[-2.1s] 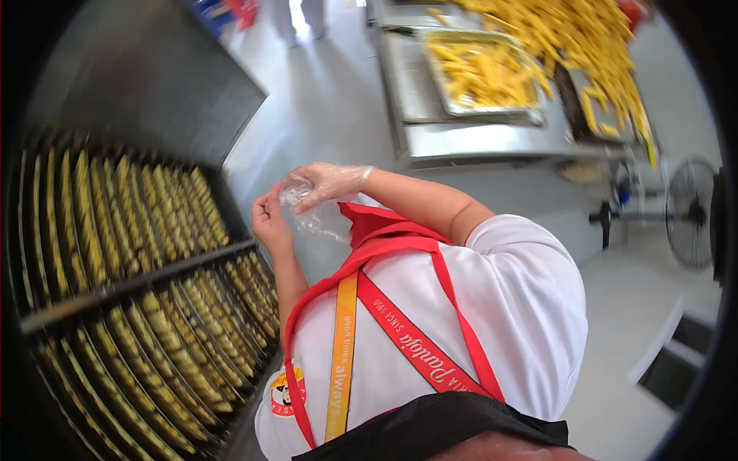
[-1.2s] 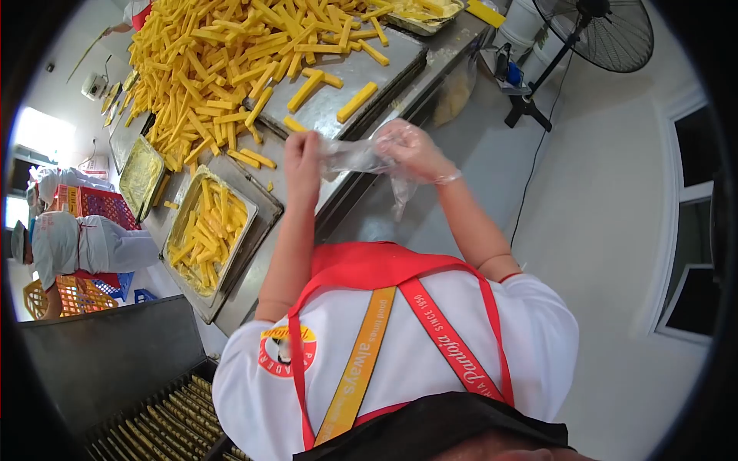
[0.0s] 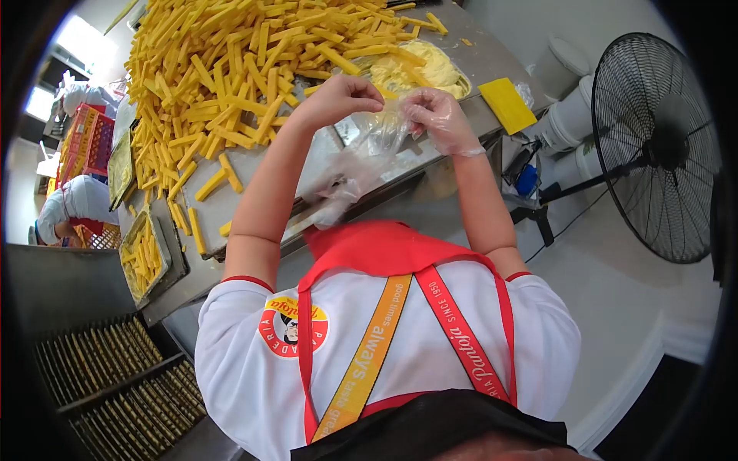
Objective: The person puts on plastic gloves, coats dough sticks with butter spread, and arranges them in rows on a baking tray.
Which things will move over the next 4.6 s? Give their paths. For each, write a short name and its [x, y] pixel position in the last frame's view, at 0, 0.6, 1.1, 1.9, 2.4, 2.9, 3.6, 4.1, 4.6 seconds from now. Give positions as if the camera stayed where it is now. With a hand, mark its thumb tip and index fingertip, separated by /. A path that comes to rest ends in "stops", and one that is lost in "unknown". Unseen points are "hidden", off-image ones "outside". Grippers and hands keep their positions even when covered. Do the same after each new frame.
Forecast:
left hand: [380, 109]/[381, 102] [468, 80]/[450, 78] [482, 91]/[467, 89] [546, 110]/[549, 110] [572, 116]/[579, 123] [604, 121]/[605, 135] [602, 171]/[606, 184] [621, 101]/[671, 162] [568, 54]/[587, 47]
right hand: [405, 108]/[404, 107] [463, 91]/[461, 82] [490, 91]/[490, 92] [573, 117]/[564, 111] [611, 157]/[605, 151] [623, 173]/[621, 167] [618, 167]/[616, 160] [607, 146]/[610, 137] [561, 134]/[564, 122]

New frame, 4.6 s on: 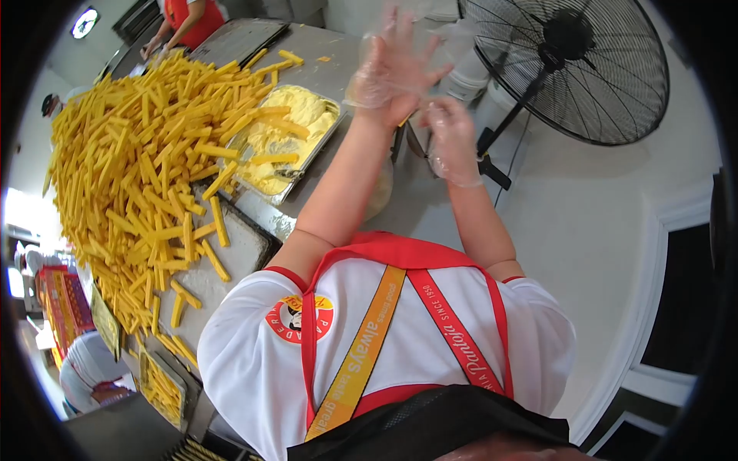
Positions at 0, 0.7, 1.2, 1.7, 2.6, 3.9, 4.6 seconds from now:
left hand: [370, 37]/[394, 9] [231, 86]/[236, 69] [184, 121]/[237, 74] [221, 75]/[255, 58] [155, 113]/[192, 42] [179, 235]/[265, 228] [218, 231]/[324, 232]
right hand: [422, 113]/[421, 98] [275, 131]/[278, 133] [246, 168]/[253, 172] [253, 158]/[258, 163] [254, 153]/[263, 157] [244, 181]/[237, 199] [235, 223]/[225, 220]

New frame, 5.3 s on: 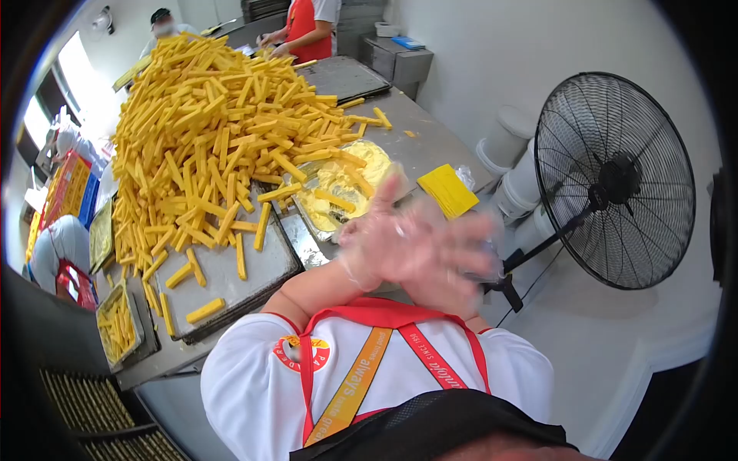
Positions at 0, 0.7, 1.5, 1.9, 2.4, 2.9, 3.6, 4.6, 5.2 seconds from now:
left hand: [389, 178]/[441, 226] [402, 158]/[388, 123] [351, 149]/[362, 139] [362, 147]/[360, 111] [338, 131]/[318, 79] [349, 124]/[326, 87] [347, 153]/[328, 117] [180, 240]/[193, 239] [104, 299]/[102, 290]
right hand: [355, 223]/[350, 213] [371, 236]/[374, 237] [356, 226]/[366, 221] [354, 247]/[344, 246] [377, 206]/[388, 192] [349, 204]/[341, 200] [331, 209]/[317, 208] [193, 325]/[179, 335] [132, 369]/[123, 364]

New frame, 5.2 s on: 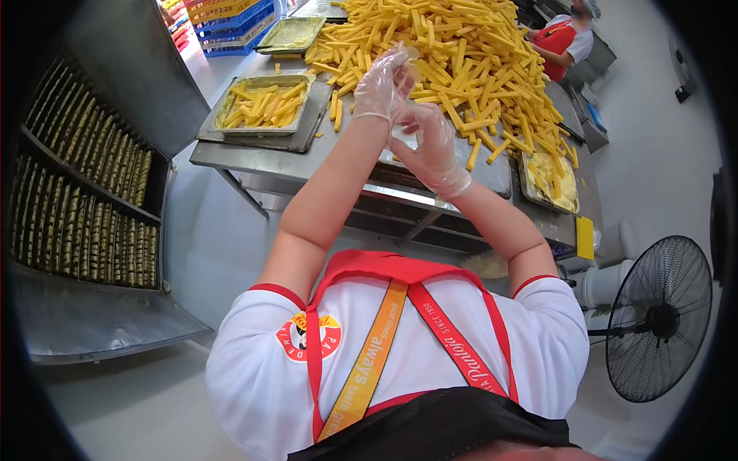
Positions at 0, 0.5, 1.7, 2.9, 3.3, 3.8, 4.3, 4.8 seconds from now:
left hand: [407, 62]/[403, 55] [427, 62]/[430, 66] [388, 26]/[382, 16] [395, 18]/[390, 14] [383, 28]/[378, 25] [396, 27]/[395, 25] [408, 10]/[402, 2] [398, 5]/outside
right hand: [394, 132]/[402, 118] [389, 96]/[395, 88] [399, 85]/[405, 96] [401, 75]/[400, 79] [403, 78]/[398, 66] [405, 81]/[403, 65] [414, 74]/[412, 80] [403, 80]/[407, 74]

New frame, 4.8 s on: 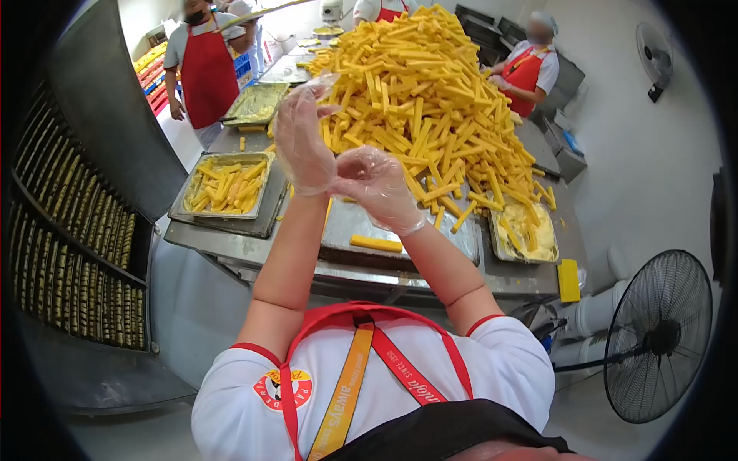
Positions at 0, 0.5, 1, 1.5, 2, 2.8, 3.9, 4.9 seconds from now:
bunch of yellow dough sticks: hidden hidden hidden hidden hidden [375, 174] [375, 174] [464, 148]
yellow dough stick: [376, 243] [376, 243] [376, 243] [376, 243] [376, 243] [376, 243] [398, 215] hidden
left hand: [310, 102]/[317, 84] [330, 84]/[339, 79] [316, 101]/[327, 95] [336, 109]/[344, 105] [352, 132]/[352, 110] [344, 150]/[344, 140] [330, 229]/[320, 210] [419, 136]/[433, 141]
right hand: [331, 184]/[335, 175] [336, 176]/[337, 172] [336, 186]/[334, 174] [342, 193]/[341, 184] [340, 199]/[343, 183] [340, 203]/[343, 201] [394, 214]/[401, 215] [458, 155]/[457, 154]

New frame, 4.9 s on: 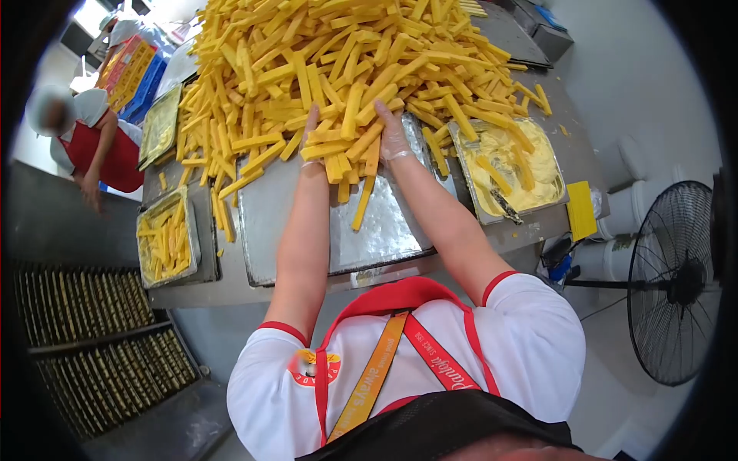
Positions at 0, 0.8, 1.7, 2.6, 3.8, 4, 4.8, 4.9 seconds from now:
dark-handled butter spreader: [505, 206] [505, 206] [505, 206] [505, 206] [505, 206] [505, 206] [604, 180] [590, 174]
bunch of yellow dough sticks: [349, 133] [488, 38] hidden hidden hidden hidden hidden hidden
yellow dough stick: hidden hidden [348, 183] [336, 161] hidden hidden hidden hidden
yellow dough stick: hidden hidden [311, 153] [391, 132] hidden hidden hidden hidden
buttered dough stick: [494, 175] [494, 175] [494, 175] [494, 175] [494, 175] [494, 175] [518, 177] [517, 178]
left hand: [307, 103]/[338, 94] [475, 9]/[464, 7] [271, 168]/[262, 142] [336, 181]/[330, 157] [289, 230]/[275, 212] [347, 212]/[335, 192] [529, 174]/[535, 170] [529, 172]/[533, 169]
right hand: [379, 103]/[384, 92] [509, 32]/[510, 42] [333, 145]/[324, 125] [391, 97]/[374, 74] [516, 257]/[530, 231] [513, 236]/[520, 210] [604, 183]/[607, 176] [591, 177]/[592, 169]

